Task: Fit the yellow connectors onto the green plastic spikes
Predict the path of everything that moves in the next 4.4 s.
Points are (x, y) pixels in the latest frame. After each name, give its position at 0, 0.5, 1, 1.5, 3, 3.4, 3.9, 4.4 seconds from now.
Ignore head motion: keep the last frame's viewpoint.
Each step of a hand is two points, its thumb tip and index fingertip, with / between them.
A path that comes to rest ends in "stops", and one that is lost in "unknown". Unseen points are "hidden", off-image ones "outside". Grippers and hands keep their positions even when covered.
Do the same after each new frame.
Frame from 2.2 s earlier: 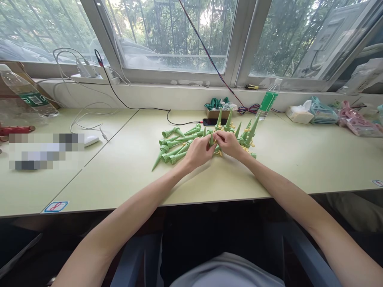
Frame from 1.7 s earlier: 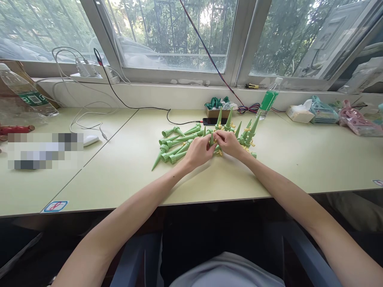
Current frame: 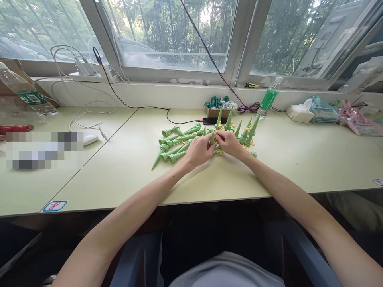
small yellow connector: hidden hidden hidden hidden hidden (220, 126) (216, 131) (215, 132)
left hand: (215, 145)/(211, 147) (214, 141)/(209, 146) (211, 140)/(215, 141) (209, 139)/(217, 138) (210, 141)/(209, 146) (212, 139)/(212, 140) (211, 140)/(212, 141) (211, 141)/(212, 143)
right hand: (214, 134)/(220, 141) (213, 132)/(223, 141) (212, 131)/(219, 141) (212, 129)/(219, 138) (210, 136)/(213, 138) (220, 127)/(224, 131) (215, 133)/(220, 135) (214, 133)/(219, 136)

